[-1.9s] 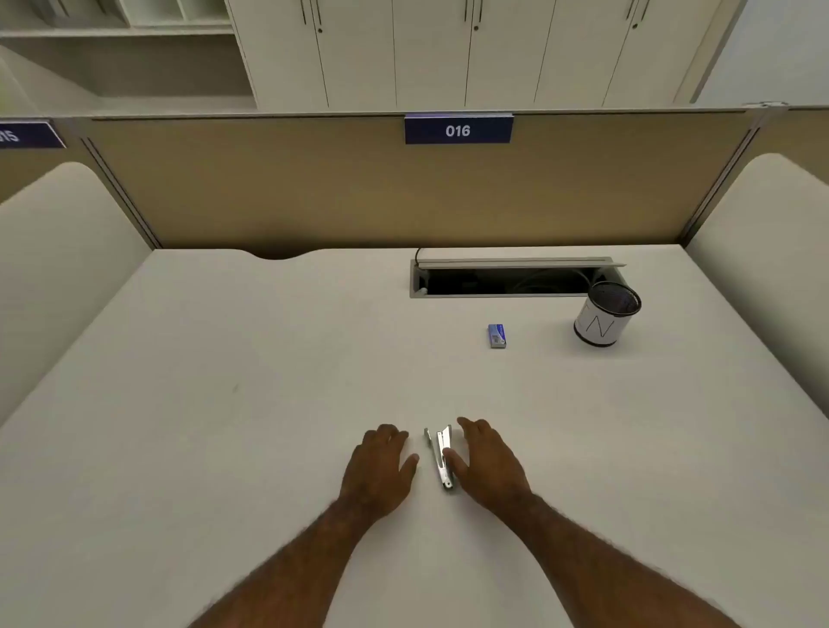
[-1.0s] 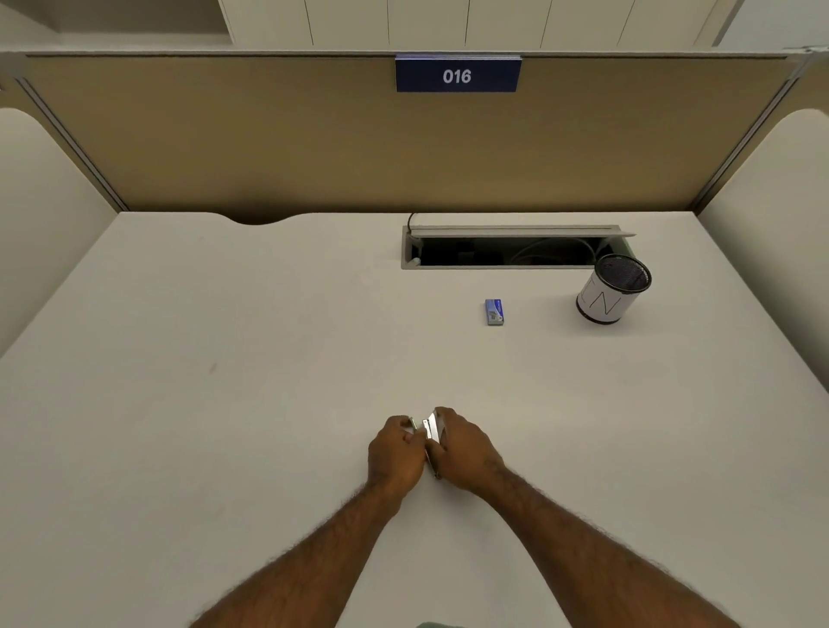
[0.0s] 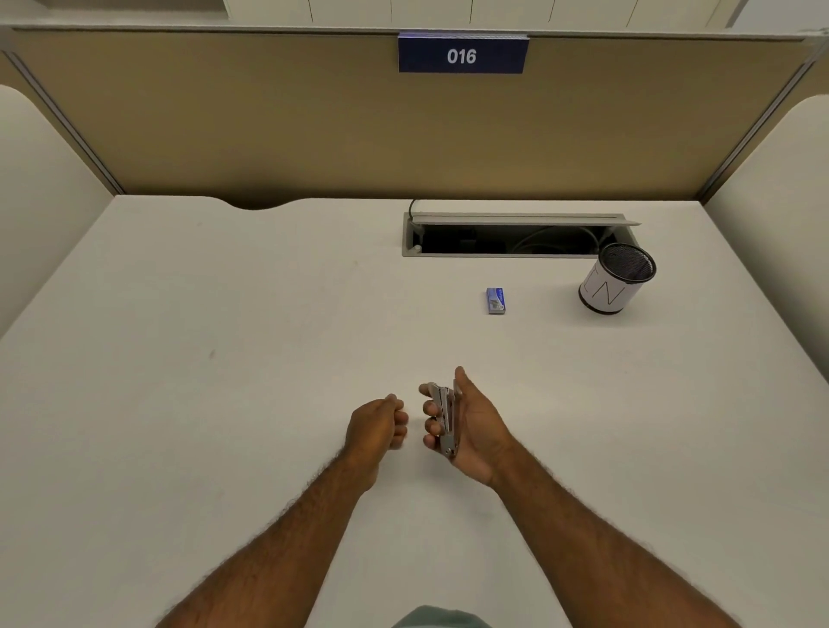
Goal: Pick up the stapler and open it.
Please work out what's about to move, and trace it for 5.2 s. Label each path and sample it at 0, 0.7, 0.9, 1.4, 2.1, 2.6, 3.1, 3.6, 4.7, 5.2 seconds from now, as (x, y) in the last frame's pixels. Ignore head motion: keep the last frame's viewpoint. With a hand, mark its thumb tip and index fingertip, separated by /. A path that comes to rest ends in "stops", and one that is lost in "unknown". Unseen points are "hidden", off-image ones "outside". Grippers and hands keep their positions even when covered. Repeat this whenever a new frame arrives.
silver metal stapler: (444, 420) (451, 423) (460, 423) (454, 426) (439, 443) (449, 432) (452, 423) (451, 427) (435, 419) (429, 413)
left hand: (392, 400)/(406, 410) (396, 400)/(409, 412) (398, 403)/(410, 412) (398, 404)/(410, 415) (414, 387)/(433, 402) (415, 383)/(436, 400) (420, 381)/(440, 408) (424, 382)/(443, 409) (435, 370)/(451, 381) (430, 372)/(453, 385)
right hand: (454, 371)/(422, 393) (456, 372)/(430, 395) (462, 370)/(428, 397) (456, 375)/(435, 398) (439, 392)/(403, 426) (452, 384)/(424, 417) (458, 376)/(419, 402) (457, 378)/(423, 405) (438, 359)/(437, 395) (440, 361)/(440, 398)

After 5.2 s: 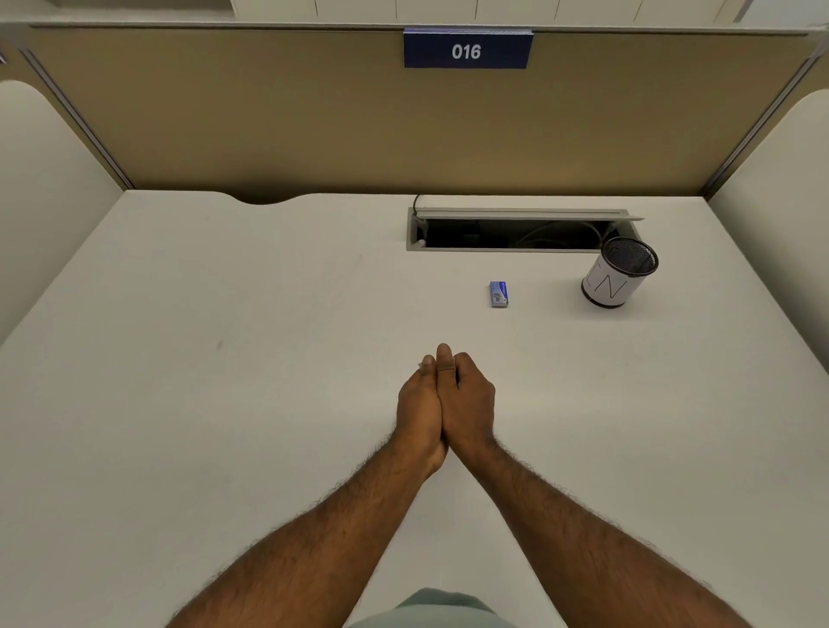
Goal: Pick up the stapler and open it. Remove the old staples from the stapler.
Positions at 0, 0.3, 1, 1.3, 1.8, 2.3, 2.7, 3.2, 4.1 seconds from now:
silver metal stapler: (432, 400) (429, 397) (420, 388) (406, 390) (407, 414) (417, 432) (412, 428) (401, 391) (408, 413)
left hand: (433, 361)/(457, 373) (434, 361)/(460, 377) (394, 360)/(428, 359) (373, 347)/(413, 344) (387, 340)/(431, 343) (400, 344)/(439, 355) (398, 347)/(425, 361) (382, 336)/(417, 347) (385, 338)/(421, 352)
right hand: (443, 350)/(443, 386) (444, 350)/(447, 385) (448, 348)/(444, 366) (426, 392)/(430, 394) (413, 392)/(410, 385) (408, 373)/(400, 355) (404, 381)/(404, 378) (395, 389)/(403, 391) (406, 397)/(405, 392)

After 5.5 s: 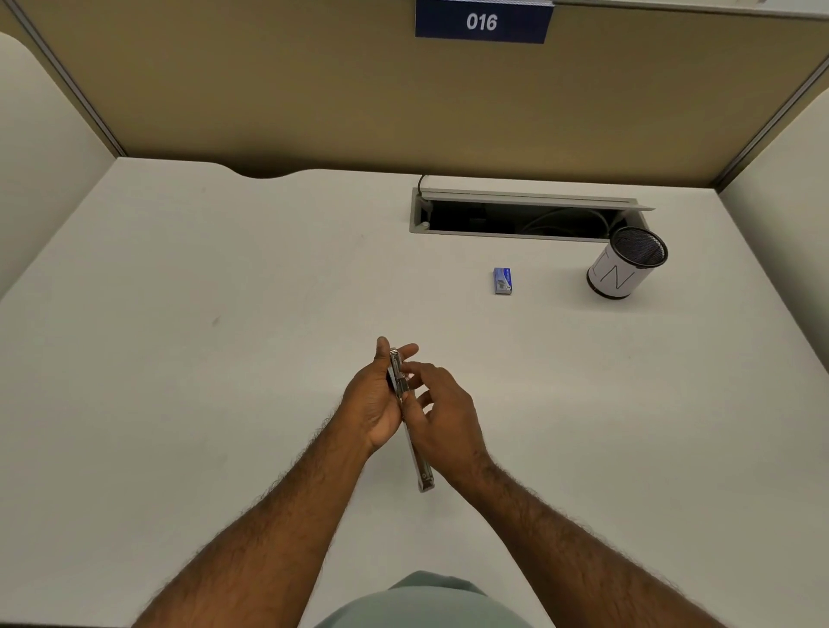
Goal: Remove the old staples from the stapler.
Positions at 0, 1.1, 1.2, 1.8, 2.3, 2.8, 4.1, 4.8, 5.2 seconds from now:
silver metal stapler: (408, 417) (402, 450) (405, 451) (407, 452) (410, 436) (401, 444) (401, 464) (408, 451) (401, 444)
left hand: (385, 340)/(421, 354) (432, 383)/(407, 387) (430, 384)/(407, 390) (436, 379)/(412, 402) (440, 367)/(414, 402) (411, 360)/(429, 384) (448, 375)/(430, 412) (426, 390)/(408, 407) (403, 371)/(404, 383)
right hand: (407, 391)/(401, 368) (398, 433)/(388, 416) (403, 434)/(390, 418) (416, 447)/(397, 416) (412, 432)/(399, 412) (408, 424)/(413, 408) (431, 419)/(438, 416) (425, 440)/(416, 442) (421, 427)/(421, 427)

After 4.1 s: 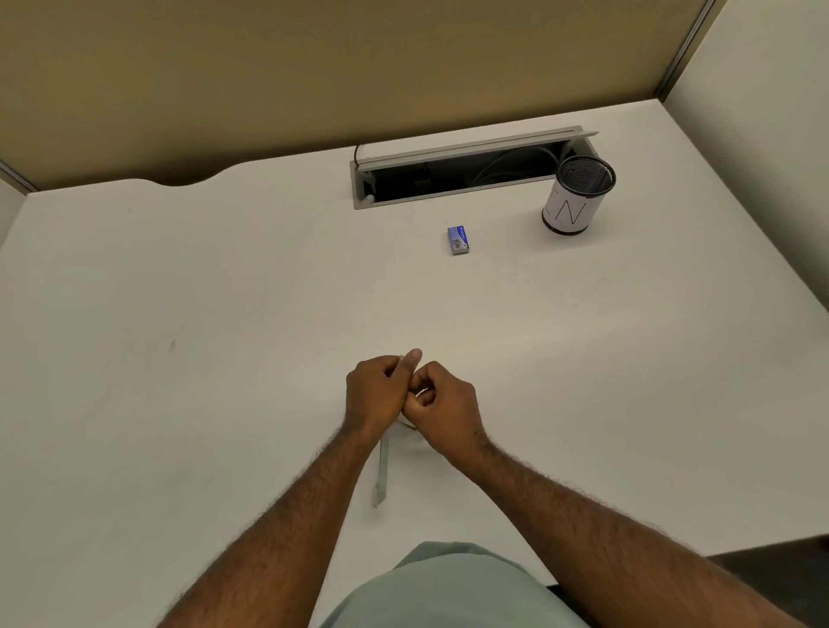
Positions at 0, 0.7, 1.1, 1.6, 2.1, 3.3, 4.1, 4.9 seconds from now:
silver metal stapler: (385, 447) (390, 432) (381, 427) (396, 428) (395, 436) (399, 438) (392, 430) (389, 429)
short strip of old staples: hidden hidden hidden hidden hidden hidden (438, 378) (424, 347)
left hand: (414, 349)/(405, 388) (398, 368)/(382, 389) (370, 354)/(374, 366) (381, 346)/(402, 365) (390, 352)/(410, 377) (403, 351)/(409, 375) (383, 348)/(396, 369) (379, 348)/(391, 368)
right hand: (406, 396)/(412, 392) (405, 418)/(397, 422) (398, 406)/(398, 406) (401, 402)/(404, 400) (398, 412)/(394, 407) (407, 396)/(417, 402) (465, 384)/(467, 383) (425, 351)/(430, 343)

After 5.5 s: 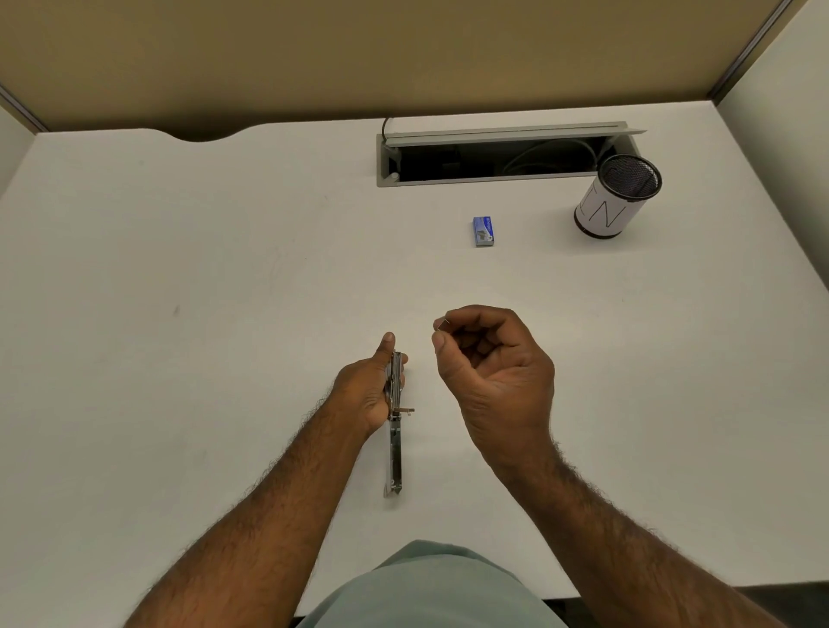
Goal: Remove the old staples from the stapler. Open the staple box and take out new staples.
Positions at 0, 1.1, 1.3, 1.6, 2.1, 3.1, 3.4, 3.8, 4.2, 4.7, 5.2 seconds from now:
silver metal stapler: (395, 422) (395, 422) (395, 422) (396, 422) (397, 421) (416, 367) (409, 353) (412, 345) (417, 342) (420, 333) (424, 326)
short strip of old staples: (437, 328) (456, 313) (461, 314) (463, 320) hidden hidden hidden hidden hidden hidden hidden
left hand: (390, 335)/(401, 358) (393, 337)/(406, 356) (395, 336)/(407, 355) (395, 339)/(405, 356) (392, 337)/(404, 359) (396, 301)/(420, 323) (393, 294)/(416, 314) (395, 288)/(417, 309) (398, 286)/(419, 305) (398, 282)/(423, 299) (425, 291)/(421, 282)
right hand: (435, 337)/(449, 317) (454, 316)/(446, 313) (457, 320)/(453, 318) (462, 328)/(454, 319) (484, 366)/(476, 357) (485, 306)/(487, 310) (478, 337)/(488, 333) (488, 338)/(482, 336) (647, 165)/(641, 159) (559, 179)/(556, 178) (474, 245)/(489, 211)

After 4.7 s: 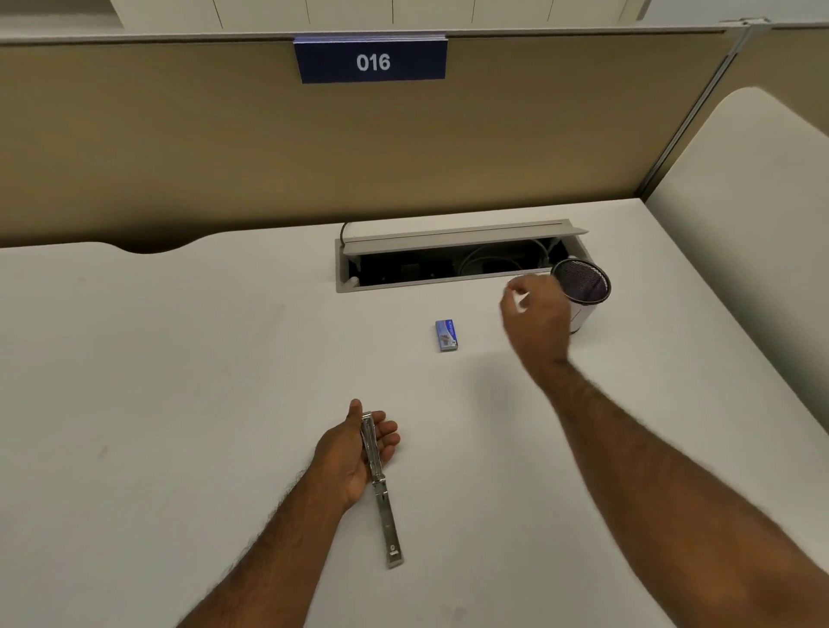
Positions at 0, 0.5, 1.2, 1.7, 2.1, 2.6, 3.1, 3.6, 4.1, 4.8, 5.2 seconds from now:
small blue staple box: (446, 335) (444, 333) (446, 389) (429, 486) (417, 504) (423, 511) (396, 494) (389, 487) (389, 487) (388, 504) (385, 511)
left hand: (360, 402)/(387, 419) (389, 410)/(384, 398) (354, 414)/(346, 403) (429, 526)/(407, 479) (429, 523)/(413, 495) (414, 501)/(416, 494) (400, 494)/(384, 490) (387, 488)/(370, 460) (381, 491)/(372, 471) (382, 499)/(381, 485) (389, 503)/(387, 486)
right hand: (514, 292)/(512, 291) (438, 350)/(451, 314) (424, 403)/(453, 378) (416, 494)/(433, 474) (417, 502)/(423, 496) (421, 498)/(432, 486) (417, 489)/(421, 489) (438, 495)/(427, 483) (444, 488)/(430, 482) (426, 477)/(421, 477) (414, 502)/(405, 488)

